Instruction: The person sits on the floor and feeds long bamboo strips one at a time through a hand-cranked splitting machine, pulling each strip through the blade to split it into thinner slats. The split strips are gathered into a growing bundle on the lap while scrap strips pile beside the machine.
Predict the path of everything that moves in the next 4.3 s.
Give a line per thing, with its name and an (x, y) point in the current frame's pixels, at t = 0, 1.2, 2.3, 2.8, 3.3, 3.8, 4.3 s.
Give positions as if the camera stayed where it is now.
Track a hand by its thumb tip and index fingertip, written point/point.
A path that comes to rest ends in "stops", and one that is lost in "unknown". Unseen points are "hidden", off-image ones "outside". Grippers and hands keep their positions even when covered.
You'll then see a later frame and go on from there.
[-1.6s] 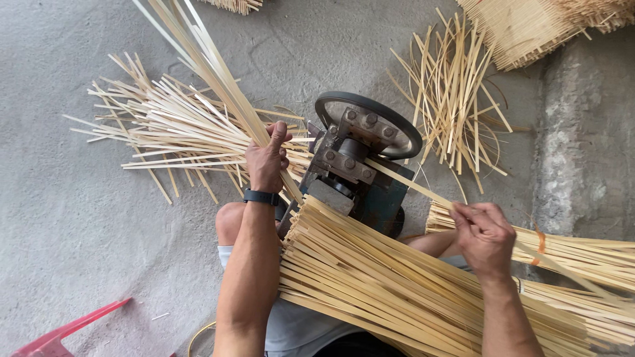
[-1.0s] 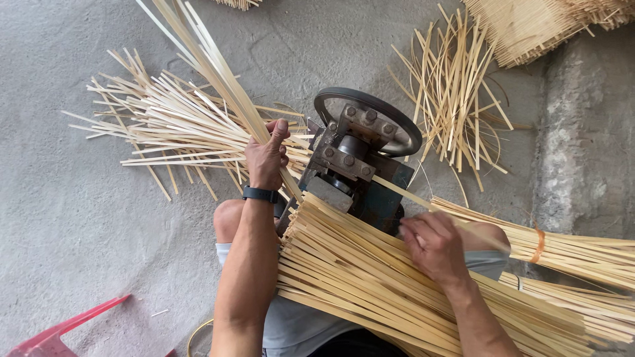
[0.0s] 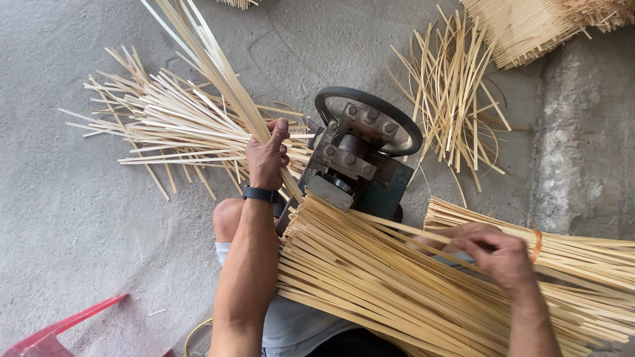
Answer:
long bamboo strip: hidden hidden (476, 241) (468, 218) hidden hidden hidden
long bamboo strip: hidden hidden hidden hidden (437, 244) (493, 229) (406, 193)
right hand: (458, 239)/(458, 238) (453, 241)/(453, 238) (455, 237)/(453, 236) (418, 209)/(420, 204) (418, 243)/(417, 239) (466, 220)/(468, 220) (426, 209)/(430, 201)

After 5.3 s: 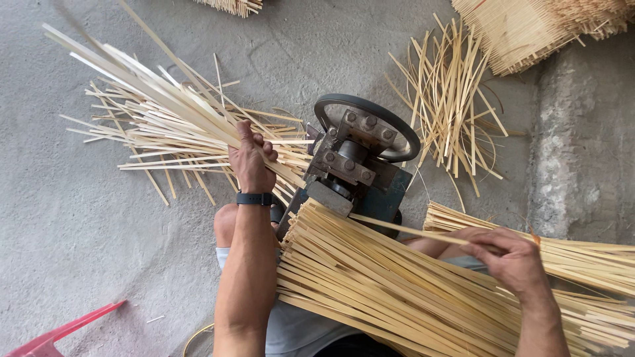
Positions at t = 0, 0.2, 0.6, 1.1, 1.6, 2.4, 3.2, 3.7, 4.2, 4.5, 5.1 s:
bunch of thin split bamboo slats: (189, 107) (203, 102) (234, 95) (234, 90) (195, 97) (236, 91) (217, 96) (225, 96) (229, 97) stops
long bamboo strip: (486, 248) (495, 233) (405, 196) (165, 80) hidden hidden hidden hidden hidden hidden hidden
long bamboo strip: hidden hidden hidden (434, 253) (494, 234) (200, 78) hidden hidden hidden hidden hidden
long bamboo strip: hidden hidden hidden hidden hidden (429, 258) (477, 235) hidden hidden hidden hidden
long bamboo strip: hidden hidden hidden hidden hidden hidden hidden (434, 258) (485, 236) (397, 195) (168, 75)
left hand: (243, 124)/(251, 128) (257, 122)/(262, 132) (282, 126)/(285, 132) (275, 125)/(286, 132) (249, 122)/(258, 129) (277, 123)/(292, 133) (260, 122)/(264, 127) (271, 124)/(275, 128) (278, 125)/(280, 126) (281, 125)/(283, 131) (272, 123)/(283, 131)
right hand: (470, 248)/(469, 243) (475, 229)/(481, 224) (429, 213)/(432, 205) (417, 250)/(417, 248) (476, 232)/(479, 227) (404, 256)/(407, 252) (409, 215)/(411, 206) (405, 249)/(404, 247) (434, 211)/(439, 214) (421, 211)/(423, 207) (418, 258)/(418, 255)

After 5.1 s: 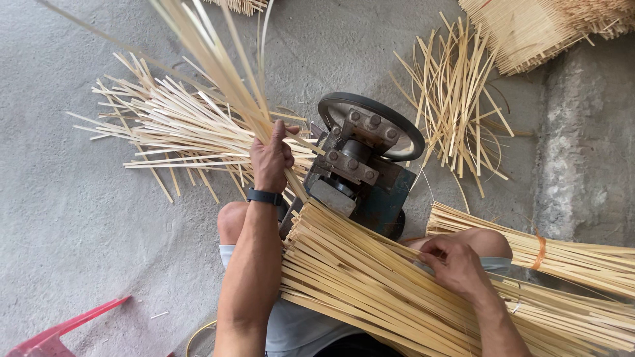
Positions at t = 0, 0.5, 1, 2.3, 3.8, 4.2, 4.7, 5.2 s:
bunch of thin split bamboo slats: (236, 91) (202, 99) (230, 98) (259, 82) (246, 90) (196, 91) (186, 92) (234, 91)
long bamboo strip: (437, 258) (504, 242) (497, 231) hidden hidden hidden hidden hidden
long bamboo strip: hidden hidden hidden hidden (391, 171) (218, 96) hidden hidden
long bamboo strip: hidden hidden hidden hidden hidden (442, 252) (502, 230) (494, 232)
left hand: (276, 122)/(287, 130) (253, 120)/(260, 126) (276, 123)/(278, 126) (285, 129)/(277, 119) (303, 112)/(283, 111) (256, 105)/(245, 105) (230, 110)/(237, 103) (280, 116)/(278, 117)
right hand: (421, 258)/(422, 255) (495, 240)/(500, 236) (490, 226)/(498, 230) (427, 251)/(427, 243) (436, 209)/(437, 202) (434, 252)/(434, 246) (491, 232)/(493, 224) (472, 225)/(476, 219)

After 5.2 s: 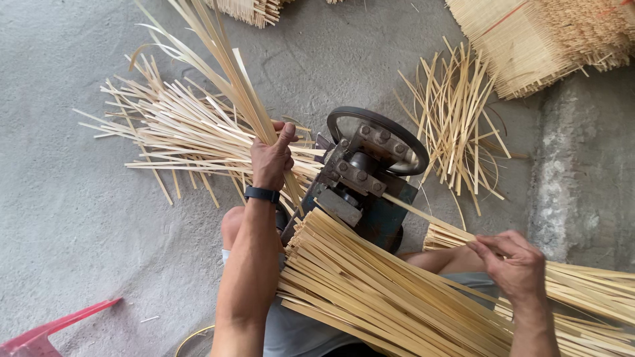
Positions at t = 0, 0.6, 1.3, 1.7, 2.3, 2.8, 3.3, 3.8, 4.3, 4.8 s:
bunch of thin split bamboo slats: (246, 99) (260, 100) (200, 102) (219, 99) (257, 102) (250, 102) (261, 102) (266, 105) (224, 97) (258, 104)
long bamboo strip: (491, 250) (395, 203) hidden hidden hidden hidden hidden hidden hidden hidden
long bamboo strip: hidden hidden (477, 270) (494, 255) (390, 198) hidden hidden hidden hidden hidden
long bamboo strip: hidden hidden hidden hidden hidden (505, 255) (421, 217) (221, 85) hidden hidden
long bamboo strip: hidden hidden hidden hidden hidden hidden hidden (435, 272) (495, 255) (416, 217)
left hand: (288, 126)/(286, 127) (294, 127)/(306, 137) (247, 121)/(258, 122) (247, 121)/(263, 132) (292, 126)/(295, 134) (286, 127)/(288, 132) (299, 131)/(297, 138) (292, 127)/(303, 138) (261, 122)/(270, 129) (295, 129)/(299, 138)
right hand: (470, 242)/(474, 236) (431, 249)/(435, 239) (458, 274)/(461, 267) (480, 253)/(488, 248) (430, 257)/(435, 247) (483, 254)/(486, 248) (429, 233)/(436, 223) (421, 271)/(420, 271) (477, 253)/(483, 247) (438, 238)/(442, 230)

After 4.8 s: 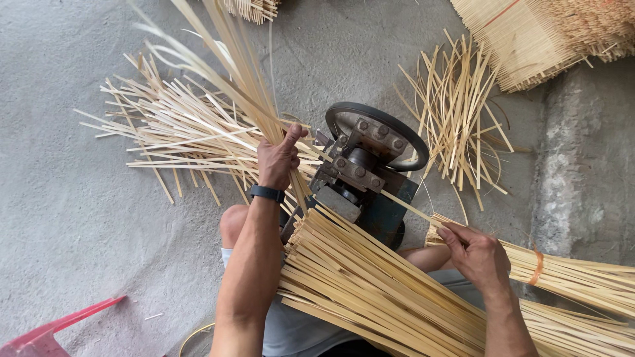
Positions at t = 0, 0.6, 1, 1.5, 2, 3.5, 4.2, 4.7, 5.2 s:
bunch of thin split bamboo slats: (256, 101) (234, 95) (229, 97) (236, 100) (247, 93) (243, 99) (243, 97) (252, 100) (238, 96)
long bamboo strip: (417, 212) (181, 73) hidden hidden hidden hidden hidden hidden hidden
long bamboo strip: hidden (477, 273) (490, 248) (397, 198) hidden hidden hidden hidden hidden
long bamboo strip: hidden hidden hidden hidden hidden (456, 283) (490, 247) (397, 199) hidden
left hand: (293, 125)/(299, 134) (269, 120)/(279, 129) (277, 122)/(277, 130) (296, 127)/(281, 125) (290, 132)/(285, 129) (291, 127)/(280, 122) (292, 128)/(280, 123) (287, 123)/(287, 126) (275, 125)/(274, 121)
right hand: (440, 234)/(444, 225) (458, 267)/(456, 265) (455, 235)/(459, 231) (432, 249)/(435, 240) (423, 270)/(421, 264) (435, 266)/(437, 250) (465, 237)/(470, 236) (431, 246)/(435, 240) (439, 267)/(435, 263)

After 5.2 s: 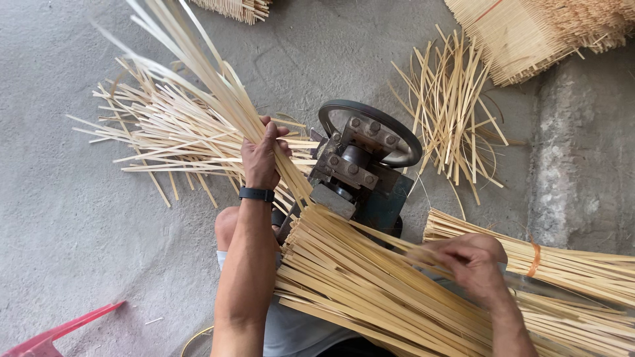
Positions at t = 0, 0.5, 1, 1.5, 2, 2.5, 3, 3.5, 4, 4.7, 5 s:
bunch of thin split bamboo slats: (230, 97) (236, 98) (247, 99) stops
long bamboo strip: (456, 262) (489, 243) (382, 185) hidden hidden hidden hidden hidden hidden hidden hidden
long bamboo strip: hidden hidden (431, 260) (505, 254) (451, 223) hidden hidden hidden hidden hidden hidden
long bamboo strip: hidden hidden hidden hidden hidden (469, 258) (475, 235) hidden hidden hidden hidden
long bamboo strip: hidden hidden hidden hidden hidden hidden hidden (460, 261) (498, 236) (430, 206) hidden
long bamboo strip: hidden hidden hidden hidden hidden hidden hidden hidden hidden (420, 264) (449, 254)
left hand: (269, 124)/(268, 121) (276, 124)/(277, 124) (291, 128)/(284, 123) stops
right hand: (437, 262)/(433, 258) (473, 241)/(478, 234) (409, 256)/(410, 244) (456, 235)/(460, 228) (383, 229)/(384, 218) (438, 254)/(435, 250) (427, 219)/(427, 210) (432, 257)/(433, 249) (493, 236)/(498, 231) (397, 257)/(397, 255) (425, 252)/(423, 251)

